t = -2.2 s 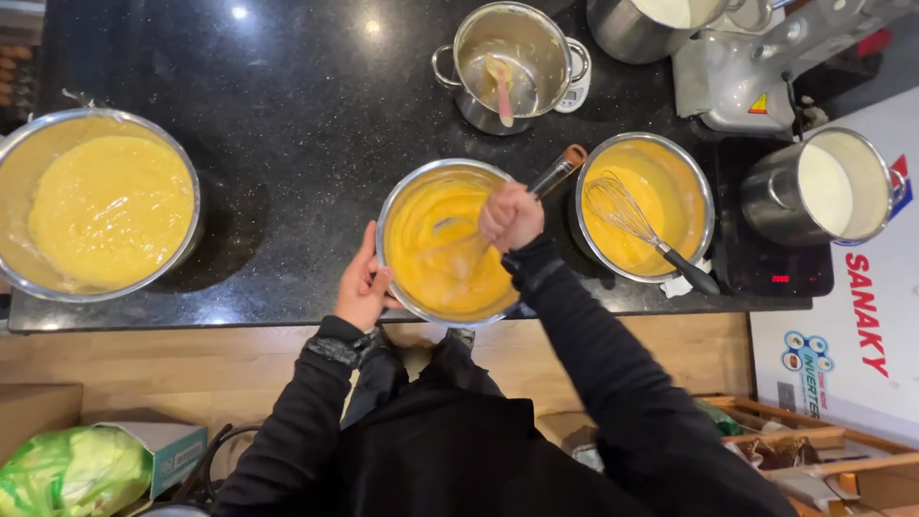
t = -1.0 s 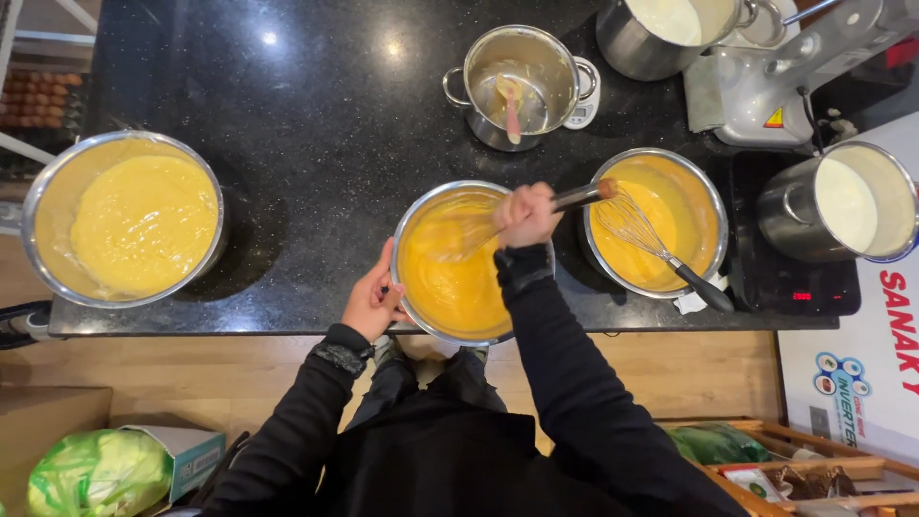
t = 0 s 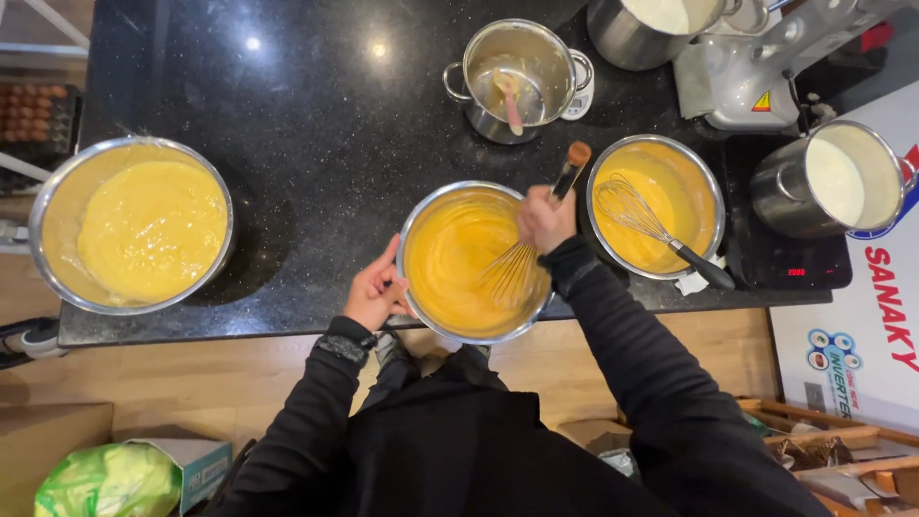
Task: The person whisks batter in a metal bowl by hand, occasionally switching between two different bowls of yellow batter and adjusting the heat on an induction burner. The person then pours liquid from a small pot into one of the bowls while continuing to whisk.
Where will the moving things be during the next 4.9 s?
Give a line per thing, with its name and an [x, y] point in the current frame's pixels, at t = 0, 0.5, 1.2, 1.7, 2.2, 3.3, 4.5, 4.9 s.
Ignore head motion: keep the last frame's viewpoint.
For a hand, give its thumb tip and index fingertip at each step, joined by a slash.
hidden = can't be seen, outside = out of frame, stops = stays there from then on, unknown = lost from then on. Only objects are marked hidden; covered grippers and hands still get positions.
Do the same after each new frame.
large steel whisk with brown-tipped handle: [540, 227] [511, 232] [516, 237] [520, 227] [576, 208] [544, 242] [582, 256] [412, 279]
larger steel bowl of orange-yellow batter: [475, 261] [466, 257] [466, 251] [470, 261] [482, 257] [487, 282] [488, 243] [478, 248]
left hand: [408, 282]/[395, 236] [398, 277]/[383, 232] [395, 267]/[382, 222] [401, 280]/[389, 231] [415, 272]/[402, 227] [413, 287]/[406, 242] [412, 259]/[407, 239] [383, 243]/[377, 223]
right hand: [524, 205]/[540, 219] [503, 216]/[517, 229] [514, 219]/[528, 235] [531, 197]/[539, 216] [571, 183]/[595, 212] [529, 218]/[528, 230] [592, 244]/[592, 274] [455, 307]/[456, 272]

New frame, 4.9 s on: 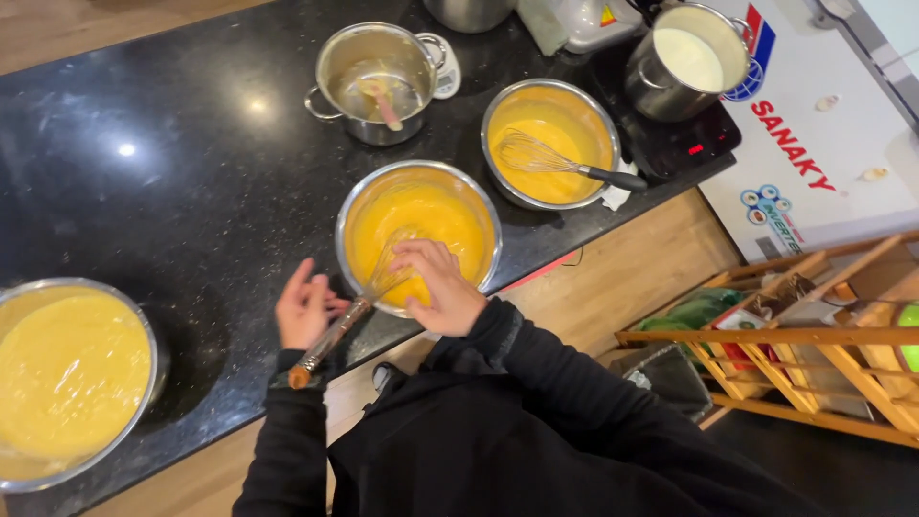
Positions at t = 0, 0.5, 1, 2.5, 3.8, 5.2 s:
small whisk with black handle: [574, 167] [557, 171] [573, 118] [589, 130] [594, 131] [616, 161]
smaller steel bowl of orange-yellow batter: [550, 144] [550, 144] [572, 126] [591, 128] [589, 142] [603, 178]
left hand: [319, 277]/[306, 261] [290, 253]/[256, 237] [548, 202]/[504, 196] [544, 204]/[500, 188] [534, 211]/[494, 188] [544, 231]/[505, 207]
right hand: [407, 303]/[392, 270] [604, 179]/[615, 183] [594, 86]/[597, 118] [591, 90]/[607, 118] [592, 106]/[608, 114] [607, 135]/[617, 141]

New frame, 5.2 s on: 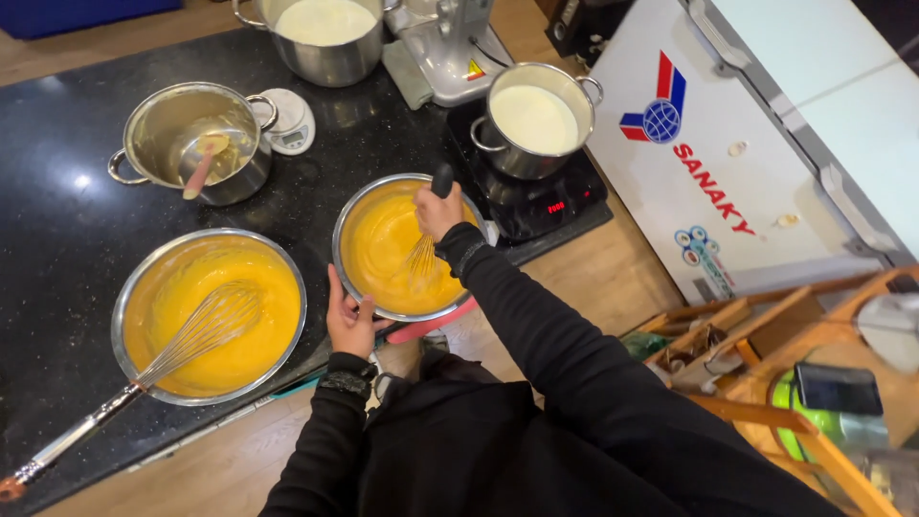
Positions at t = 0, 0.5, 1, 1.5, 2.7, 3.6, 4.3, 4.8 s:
small whisk with black handle: [432, 227] [454, 225] [432, 236] stops
smaller steel bowl of orange-yellow batter: [409, 247] [410, 247] [405, 245] [394, 218] [380, 225] [395, 222] [394, 218] [386, 221]
left hand: [367, 298]/[324, 272] [344, 325]/[302, 317] [334, 300]/[349, 298] [339, 304]/[351, 303] [356, 286]/[361, 293] [358, 261]/[331, 259] [350, 254]/[347, 246] [338, 263]/[339, 260]
right hand: [416, 201]/[424, 207] [462, 205]/[472, 206] [478, 278]/[477, 277] [511, 311]/[486, 305] [625, 186]/[613, 171] [498, 275]/[502, 273] [486, 280]/[493, 281] [507, 274]/[517, 272]

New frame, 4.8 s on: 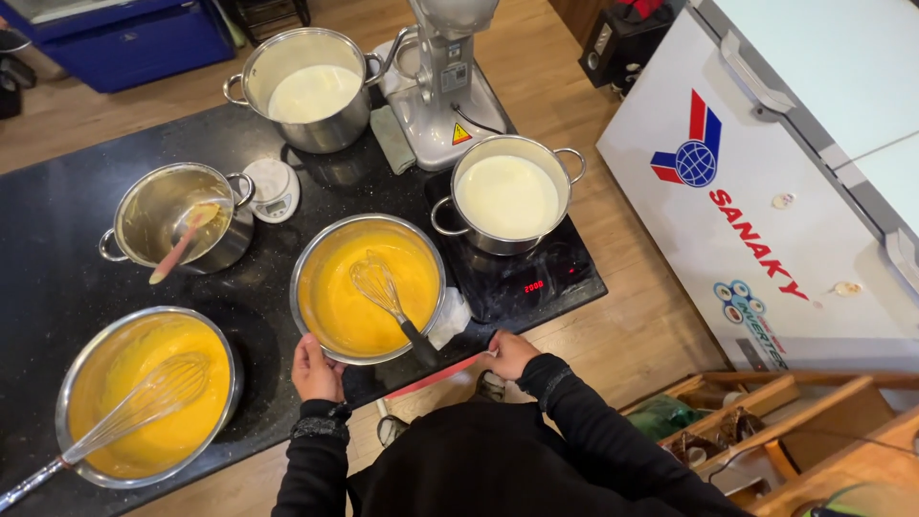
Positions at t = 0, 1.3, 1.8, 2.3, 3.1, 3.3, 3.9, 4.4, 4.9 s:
smaller steel bowl of orange-yellow batter: [368, 289] [352, 297] [358, 298] [369, 291] [376, 287] [375, 288] [372, 287] [350, 279] [371, 282]
left hand: [308, 338]/[312, 333] [311, 359]/[311, 350] [316, 365]/[313, 355] [320, 349]/[317, 339] [313, 335]/[315, 323] [310, 337]/[314, 324] [308, 336]/[311, 324] [297, 327]/[300, 342] [334, 336]/[342, 311]
right hand: [478, 361]/[492, 357] [484, 360]/[494, 335] [482, 359]/[498, 332] [467, 355]/[490, 349] [464, 356]/[483, 350] [463, 356]/[484, 351] [445, 369]/[453, 323] [440, 364]/[447, 323] [453, 365]/[463, 320]

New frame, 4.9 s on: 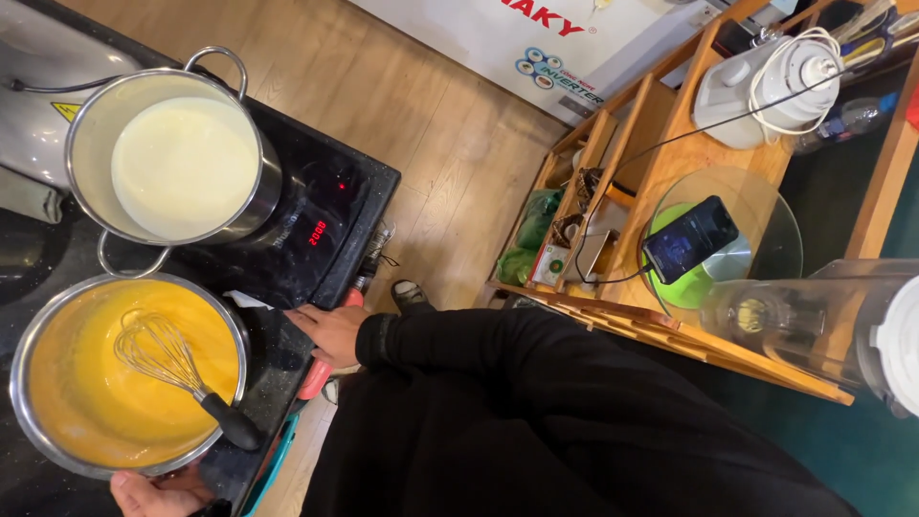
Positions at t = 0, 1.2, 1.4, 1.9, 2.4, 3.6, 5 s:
smaller steel bowl of orange-yellow batter: [128, 376] [158, 361] [162, 357] [158, 360] [154, 369] stops
left hand: [121, 479]/[121, 434] [137, 463]/[121, 454] [142, 460]/[126, 451] [138, 462]/[123, 452] [149, 467]/[131, 458] stops
right hand: [312, 354]/[285, 309] [313, 394]/[309, 355] [312, 395]/[307, 354] [316, 393]/[312, 356] [326, 384]/[323, 353] [330, 371]/[340, 353] [330, 378]/[336, 352]

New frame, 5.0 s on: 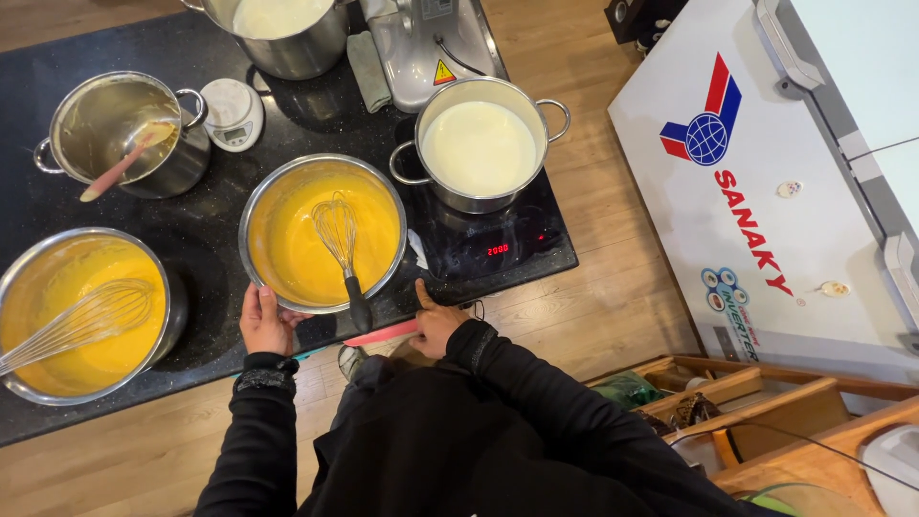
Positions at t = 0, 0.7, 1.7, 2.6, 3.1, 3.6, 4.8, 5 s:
small whisk with black handle: [347, 267] [347, 267] [347, 267] [335, 250] [356, 200] [380, 247] [351, 229] [376, 245]
smaller steel bowl of orange-yellow batter: [323, 234] [328, 234] [332, 236] [330, 236] [325, 234] [342, 233] [335, 234] [330, 236]
left hand: [260, 286]/[256, 270] [269, 287]/[260, 269] [271, 288]/[259, 264] [272, 290]/[246, 265] [275, 289]/[249, 267] [283, 288]/[248, 273] [281, 286]/[250, 264] [274, 288]/[238, 263]
right hand: [409, 345]/[425, 333] [429, 271]/[430, 259] [477, 203]/[517, 197] [332, 297]/[324, 272] [356, 162]/[368, 197] [367, 214]/[392, 238] [334, 202]/[358, 212] [358, 225]/[384, 232]

